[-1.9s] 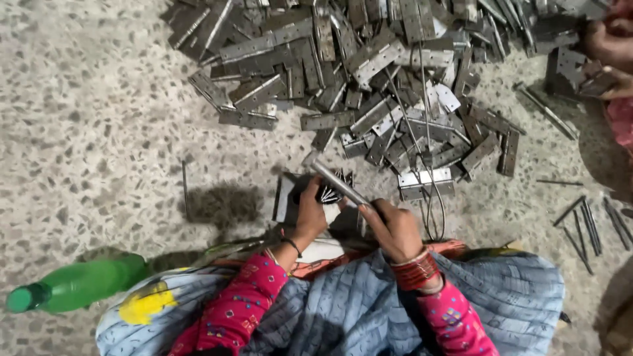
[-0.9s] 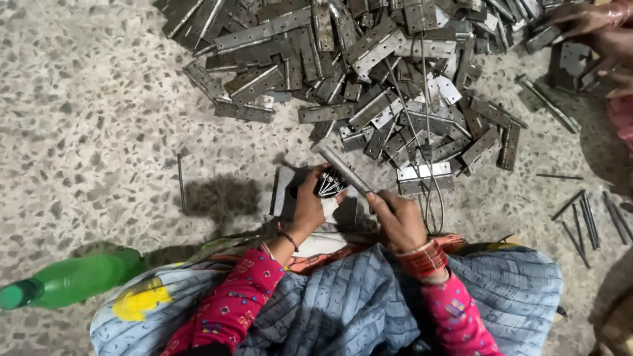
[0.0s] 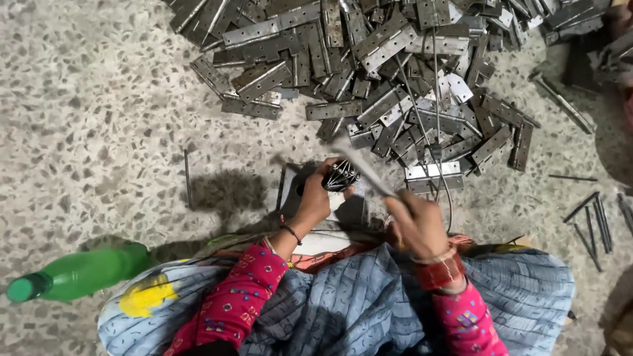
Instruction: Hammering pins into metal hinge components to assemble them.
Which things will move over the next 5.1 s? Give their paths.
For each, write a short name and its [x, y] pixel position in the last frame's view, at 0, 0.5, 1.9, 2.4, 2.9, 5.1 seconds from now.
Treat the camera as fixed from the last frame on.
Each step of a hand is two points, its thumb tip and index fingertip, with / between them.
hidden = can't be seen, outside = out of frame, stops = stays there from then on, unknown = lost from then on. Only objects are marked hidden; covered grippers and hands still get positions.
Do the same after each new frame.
steel rod hammer: [368, 173] [352, 182] [365, 179] [367, 182] [385, 204] [376, 185]
bunch of metal hinges: [340, 177] [340, 175] [327, 172] [314, 179] [269, 207] hidden
left hand: [353, 189]/[343, 162] [352, 190]/[342, 169] [343, 185]/[334, 165] [319, 171]/[309, 163] [258, 206]/[264, 193] unknown
right hand: [393, 201]/[394, 205] [381, 207]/[385, 215] [379, 191]/[390, 191] [386, 193]/[392, 192] [414, 221]/[417, 216] unknown

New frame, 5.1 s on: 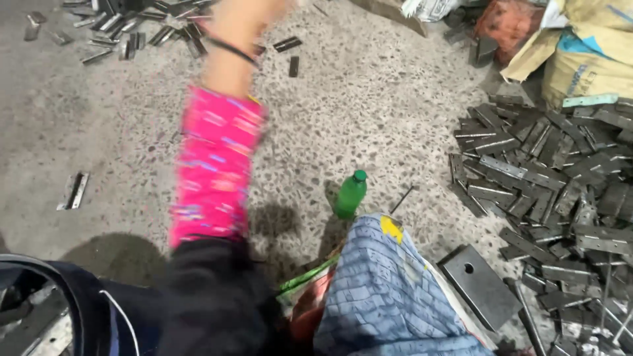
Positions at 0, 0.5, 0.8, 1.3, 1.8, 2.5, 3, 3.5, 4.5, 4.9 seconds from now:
metal hinge: [506, 235] [506, 235] [506, 235] [505, 237] [483, 188] hidden hidden hidden hidden hidden

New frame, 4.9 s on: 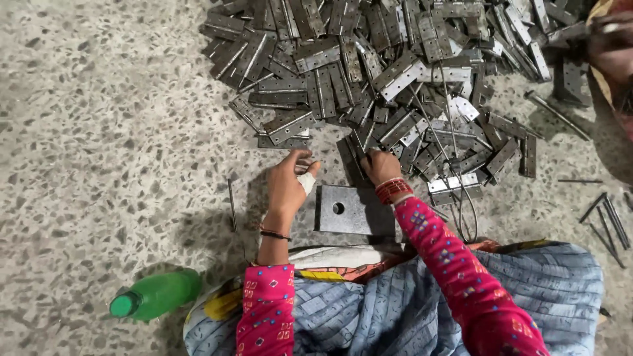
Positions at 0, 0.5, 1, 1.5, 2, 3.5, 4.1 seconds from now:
bunch of metal hinges: hidden [311, 171] [285, 173] [283, 167] [274, 163] [268, 164] [267, 156]
metal hinge: [290, 126] [290, 126] [289, 130] [290, 141] hidden hidden hidden
left hand: [317, 162]/[309, 152] [282, 147]/[304, 144] [277, 144]/[277, 144] [272, 141]/[263, 158] [268, 145]/[263, 145] [265, 140]/[260, 142] [250, 137]/[250, 139]
right hand: [362, 157]/[369, 157] [342, 133]/[345, 137] [307, 127]/[305, 121] [309, 138]/[314, 137] [297, 144]/[301, 131] [310, 167]/[302, 157] [288, 110]/[290, 114]

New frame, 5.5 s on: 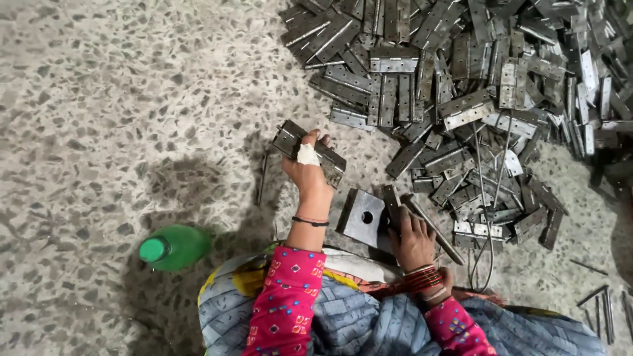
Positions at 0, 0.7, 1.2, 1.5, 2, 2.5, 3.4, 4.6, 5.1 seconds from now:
bunch of metal hinges: [310, 153] [324, 159] [326, 153] [321, 147] [322, 150] [320, 150] [314, 149] [348, 160] [365, 163]
left hand: [312, 133]/[309, 130] [332, 135]/[322, 135] [336, 132]/[333, 130] [326, 127]/[316, 128] [326, 126]/[316, 125] [328, 128]/[326, 123] [319, 128]/[312, 124] [355, 145]/[353, 141] [342, 135]/[362, 139]
right hand: [389, 232]/[405, 208] [404, 193]/[413, 185] [360, 105]/[377, 94] [327, 104]/[344, 72] [359, 123]/[361, 118] [355, 102]/[358, 101] [352, 149]/[351, 144] [371, 195]/[382, 187] [404, 180]/[405, 164]

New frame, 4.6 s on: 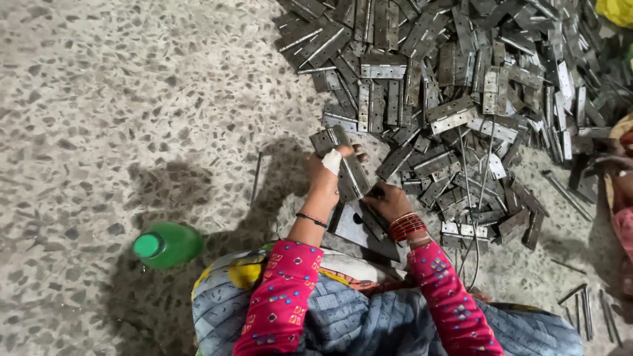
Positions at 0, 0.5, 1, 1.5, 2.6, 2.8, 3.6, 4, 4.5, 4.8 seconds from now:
steel rod hammer: hidden hidden hidden [422, 226] [466, 184] [449, 200] [431, 203] [412, 202] [412, 201] [443, 194]
bunch of metal hinges: [341, 163] [359, 166] [376, 187] [407, 207] [403, 206] [401, 209] [397, 208] [396, 210] [397, 210] [401, 207]
left hand: [348, 148]/[346, 144] [335, 139]/[355, 143] [385, 168]/[387, 171] [416, 215]/[406, 188] [410, 217]/[407, 193] stops
right hand: [365, 197]/[375, 190] [396, 183]/[397, 167] [412, 222]/[404, 204] [436, 238]/[440, 229] [469, 224]/[460, 227] [459, 235]/[459, 237] [452, 237]/[449, 237] [429, 232]/[437, 239] [433, 234]/[437, 234] [460, 238]/[452, 246]

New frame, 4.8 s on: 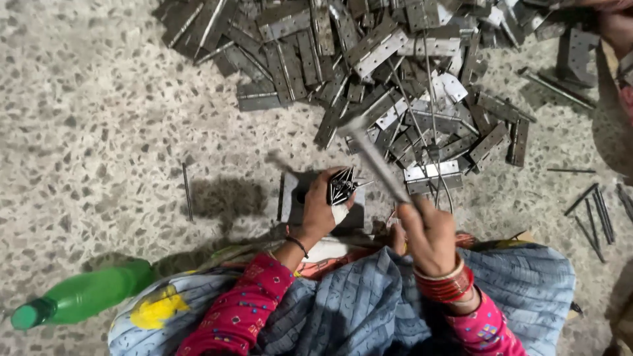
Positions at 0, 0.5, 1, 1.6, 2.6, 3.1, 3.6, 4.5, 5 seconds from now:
steel rod hammer: [378, 163] [366, 165] [357, 167] [365, 165] [328, 198] [343, 188] [362, 168] [372, 175] [361, 176]
right hand: [403, 209]/[399, 219] [394, 201]/[391, 211] [380, 201]/[385, 211] [387, 201]/[385, 215] [356, 223]/[366, 229] [372, 215]/[381, 216] [387, 205]/[391, 211] [391, 211]/[392, 221] [381, 211]/[388, 220]

